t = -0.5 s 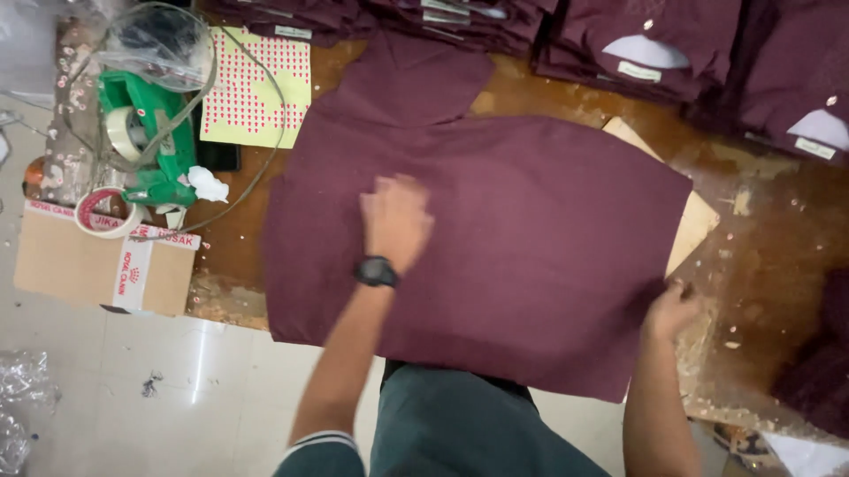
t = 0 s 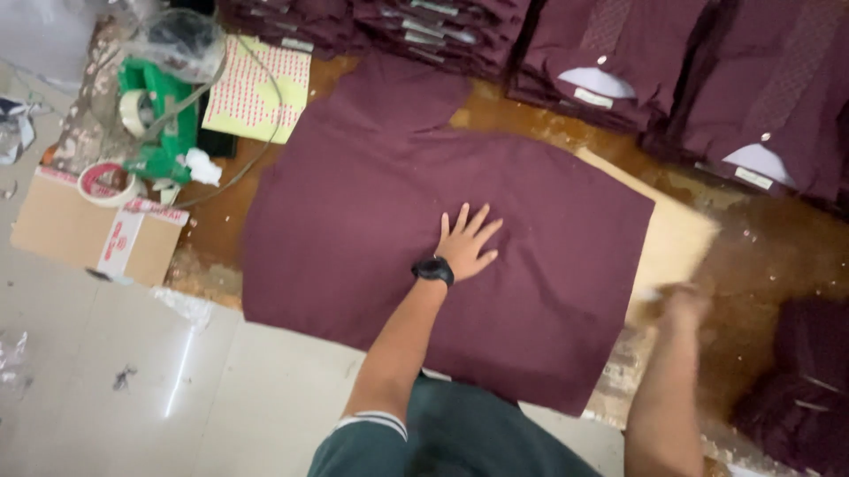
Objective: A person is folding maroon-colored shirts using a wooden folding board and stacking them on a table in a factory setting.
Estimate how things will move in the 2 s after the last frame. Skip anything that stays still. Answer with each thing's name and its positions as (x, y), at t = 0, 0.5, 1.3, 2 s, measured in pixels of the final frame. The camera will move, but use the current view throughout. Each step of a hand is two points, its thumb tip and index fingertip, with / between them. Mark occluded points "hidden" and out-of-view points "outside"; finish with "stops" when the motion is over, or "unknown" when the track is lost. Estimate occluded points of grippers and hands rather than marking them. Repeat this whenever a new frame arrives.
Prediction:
wooden folding board: (663, 238) (612, 212) (308, 215) (308, 215)
maroon shirt: (444, 245) (444, 245) (444, 245) (432, 279)
left hand: (491, 249)/(499, 217) (270, 284)/(259, 267) (197, 287)/(194, 277) (233, 326)/(228, 305)
right hand: (669, 286)/(679, 283) (653, 290)/(646, 281) (483, 389)/(505, 393) (546, 426)/(554, 431)

